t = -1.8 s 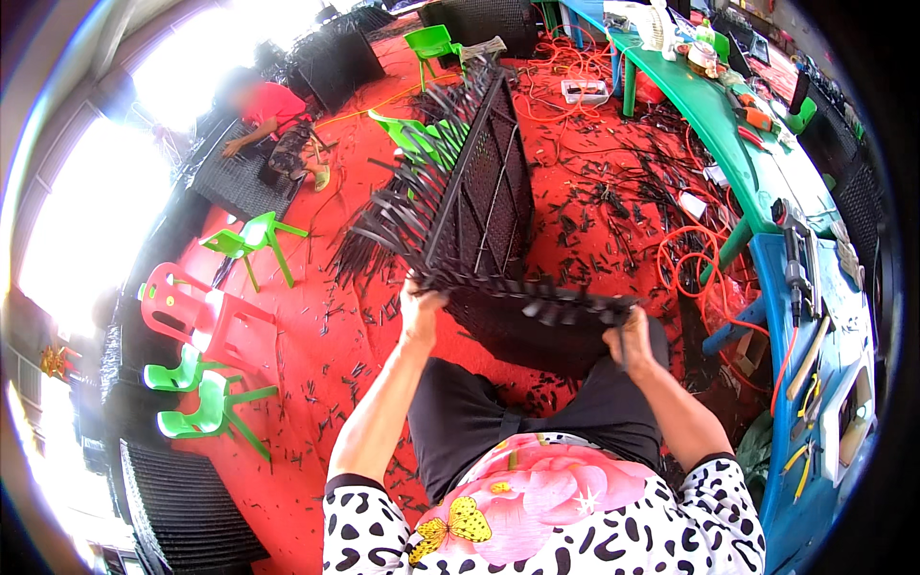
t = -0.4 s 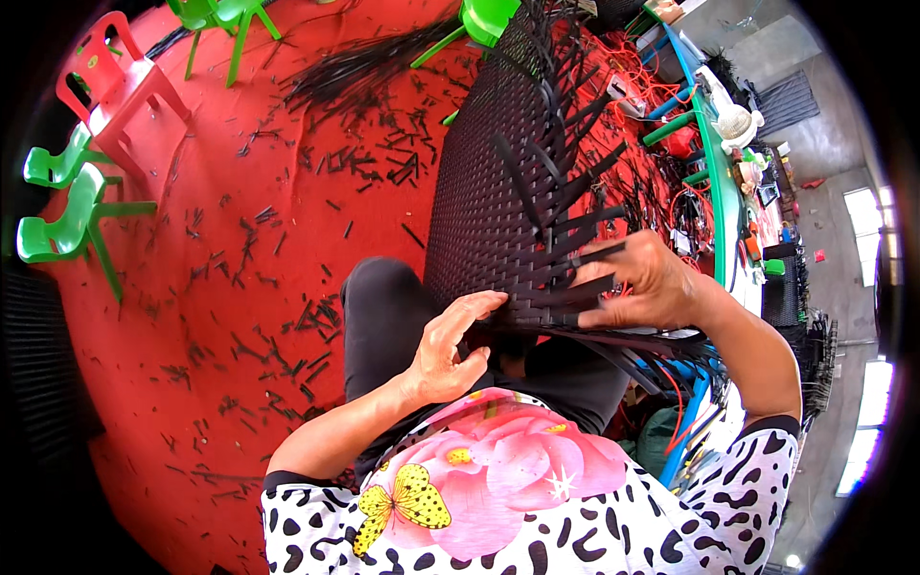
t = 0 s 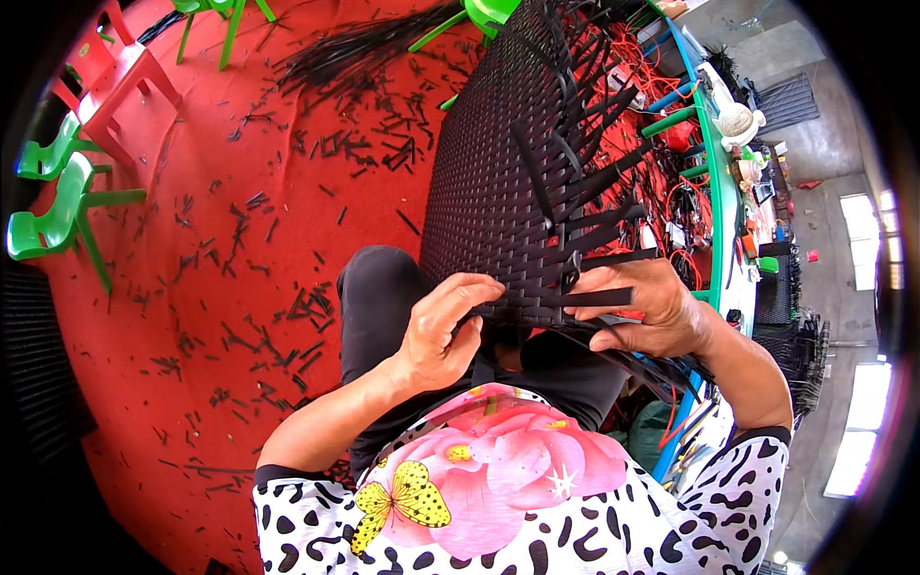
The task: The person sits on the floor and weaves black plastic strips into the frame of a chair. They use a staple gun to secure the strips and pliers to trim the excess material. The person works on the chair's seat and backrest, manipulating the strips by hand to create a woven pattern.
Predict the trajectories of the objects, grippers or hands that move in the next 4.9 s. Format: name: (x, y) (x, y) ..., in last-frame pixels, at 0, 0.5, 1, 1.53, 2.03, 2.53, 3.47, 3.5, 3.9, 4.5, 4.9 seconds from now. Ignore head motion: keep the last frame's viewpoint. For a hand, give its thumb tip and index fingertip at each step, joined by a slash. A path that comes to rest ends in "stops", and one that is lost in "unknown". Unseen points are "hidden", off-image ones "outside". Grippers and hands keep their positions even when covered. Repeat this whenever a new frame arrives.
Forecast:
black woven rattan chair frame: (496, 198) (499, 190) (519, 186) (537, 188) (548, 172) (547, 172) (520, 165) (515, 165) (512, 170) (464, 164) (477, 170)
left hand: (470, 322)/(498, 294) (544, 315)/(555, 292) (534, 321)/(559, 310) (521, 303)/(552, 292) (538, 299)/(566, 292) (550, 295)/(592, 254) (585, 291)/(626, 266) (584, 289)/(620, 265) (587, 293)/(593, 272) (558, 287)/(562, 277) (548, 314)/(560, 290)
right hand: (589, 346)/(585, 317) (590, 339)/(581, 310) (631, 316)/(603, 321) (650, 304)/(613, 323) (641, 316)/(613, 329) (635, 327)/(607, 329) (635, 286)/(617, 329) (630, 283)/(616, 328) (580, 307)/(613, 346) (575, 352)/(609, 374) (612, 340)/(629, 365)

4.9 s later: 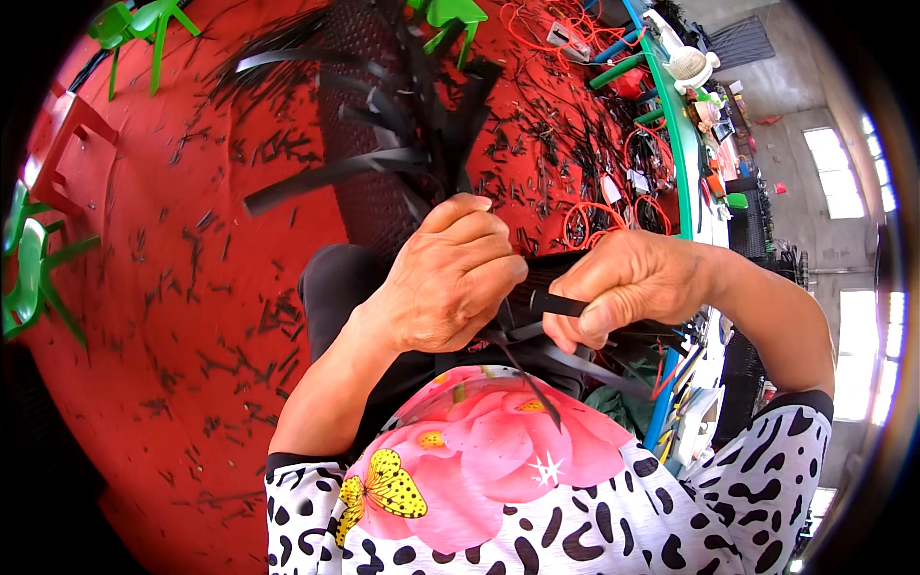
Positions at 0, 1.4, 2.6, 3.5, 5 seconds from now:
black woven rattan chair frame: (400, 161) (437, 178) (486, 230) (502, 249) (408, 212)
left hand: (505, 302)/(514, 274) (496, 356)/(503, 339) (509, 388)/(498, 361) (539, 398)/(503, 422) (519, 390)/(529, 385)
right hand: (574, 332)/(599, 350) (560, 314)/(570, 349) (590, 308)/(571, 347) (556, 345)/(542, 359) (549, 325)/(536, 330)

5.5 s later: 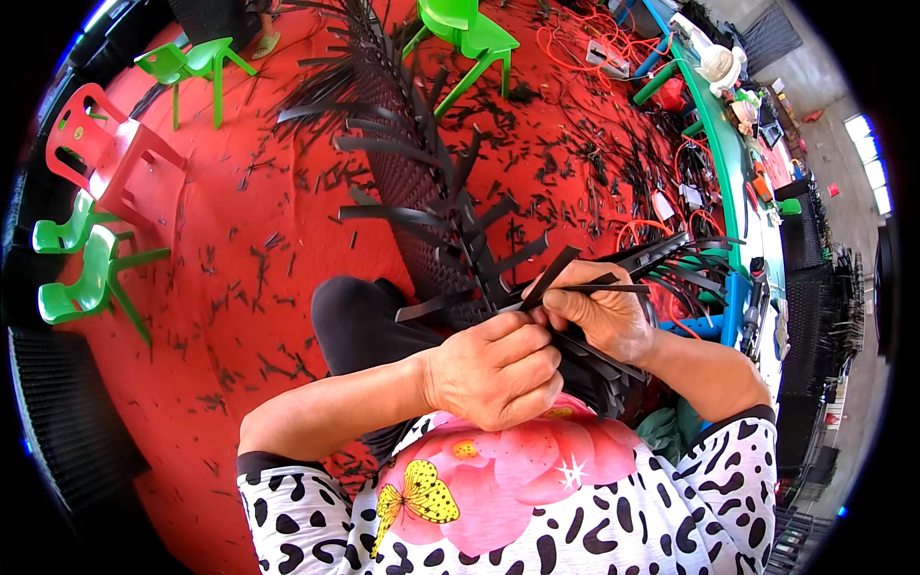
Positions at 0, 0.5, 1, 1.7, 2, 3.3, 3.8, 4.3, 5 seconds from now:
black woven rattan chair frame: (431, 208) (448, 213) (443, 198) (426, 185) (424, 194) (434, 196) (411, 207) (417, 211) (443, 183)
left hand: (536, 384)/(546, 373) (494, 341)/(512, 330) (574, 381)/(596, 343) (517, 321)/(523, 295) (525, 318)/(518, 301) (517, 340)/(530, 270) (531, 354)/(522, 301) (524, 349)/(519, 322) (524, 344)/(536, 311)
right hand: (543, 298)/(534, 305) (541, 298)/(526, 304) (563, 306)/(546, 294) (548, 302)/(529, 300) (587, 303)/(541, 283) (520, 362)/(525, 346) (509, 378)/(538, 361) (549, 389)/(562, 387) (574, 290)/(575, 317)

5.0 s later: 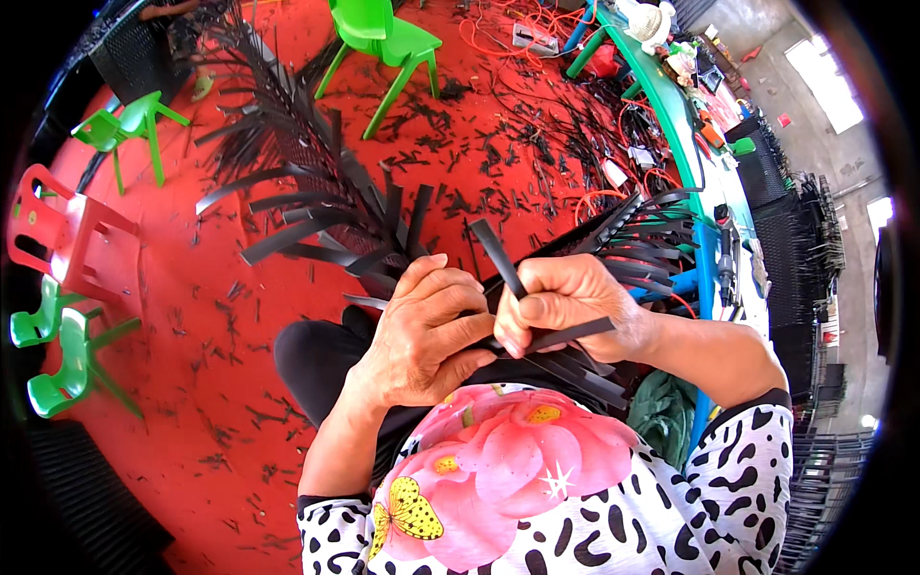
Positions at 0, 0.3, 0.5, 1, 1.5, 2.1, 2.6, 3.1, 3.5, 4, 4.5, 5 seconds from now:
black woven rattan chair frame: (367, 216) (380, 210) (388, 215) (367, 213) (347, 228) (349, 228) (367, 216) (407, 218) (424, 226) (409, 233) (412, 234) (430, 225)
left hand: (488, 358)/(492, 324) (488, 344)/(489, 327) (491, 343)/(482, 329) (483, 338)/(479, 326) (485, 336)/(478, 331) (486, 336)/(480, 332) (486, 334)/(485, 329) (491, 334)/(494, 324) (499, 337)/(482, 346) (508, 325)/(507, 333) (514, 318)/(513, 321) (524, 317)/(526, 314)
right hand: (522, 302)/(532, 326) (496, 291)/(513, 320) (492, 296)/(509, 323) (518, 306)/(498, 287) (558, 295)/(542, 288) (557, 293)/(546, 286) (547, 304)/(547, 293) (545, 304)/(541, 291) (544, 299)/(543, 287) (552, 288)/(555, 277) (560, 302)/(552, 284) (553, 288)/(549, 276)

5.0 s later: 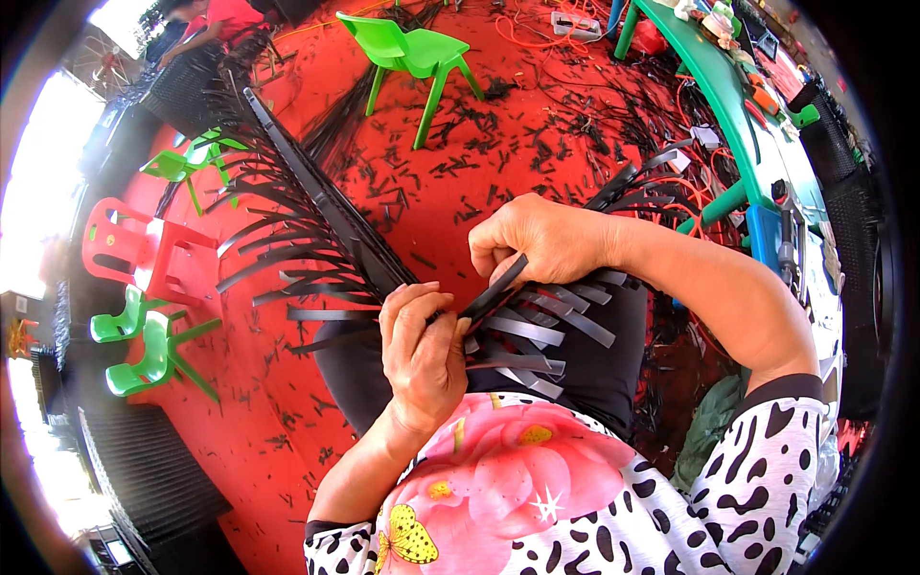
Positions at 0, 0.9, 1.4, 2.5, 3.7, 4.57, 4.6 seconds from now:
black woven rattan chair frame: (359, 241) (356, 240) (354, 242) (355, 253) (360, 262) (372, 246) (371, 247)
left hand: (464, 319)/(456, 316) (467, 314)/(459, 313) (467, 316)/(459, 316) (461, 345)/(447, 328) (455, 360)/(447, 348) (471, 320)/(471, 304) (472, 325)/(470, 310)
right hand: (499, 289)/(499, 277) (503, 290)/(497, 279) (510, 291)/(515, 278) (519, 292)/(525, 280) (517, 300)/(523, 286) stops

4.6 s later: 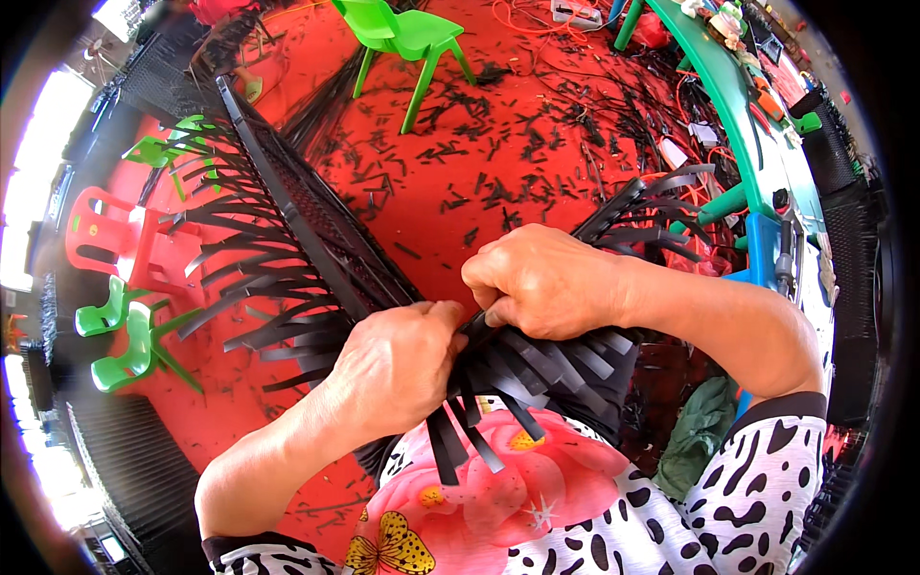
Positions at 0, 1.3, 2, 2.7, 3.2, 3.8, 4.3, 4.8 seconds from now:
black woven rattan chair frame: (342, 256) (421, 196) (405, 220) (406, 217) (373, 193) (387, 182) (407, 162) (441, 122)
left hand: (453, 344)/(450, 326) (486, 293)/(479, 281) (491, 325)/(498, 299) (481, 323)/(500, 296) (481, 332)/(500, 304) (514, 299)/(533, 272) (542, 290)/(563, 251) (501, 237)/(522, 217)
right hand: (497, 320)/(502, 301) (538, 281)/(543, 274) (539, 290)/(544, 283) (562, 311)/(523, 291) (563, 308)/(521, 293) (587, 288)/(544, 262) (607, 274)/(573, 239) (576, 248)/(543, 213)

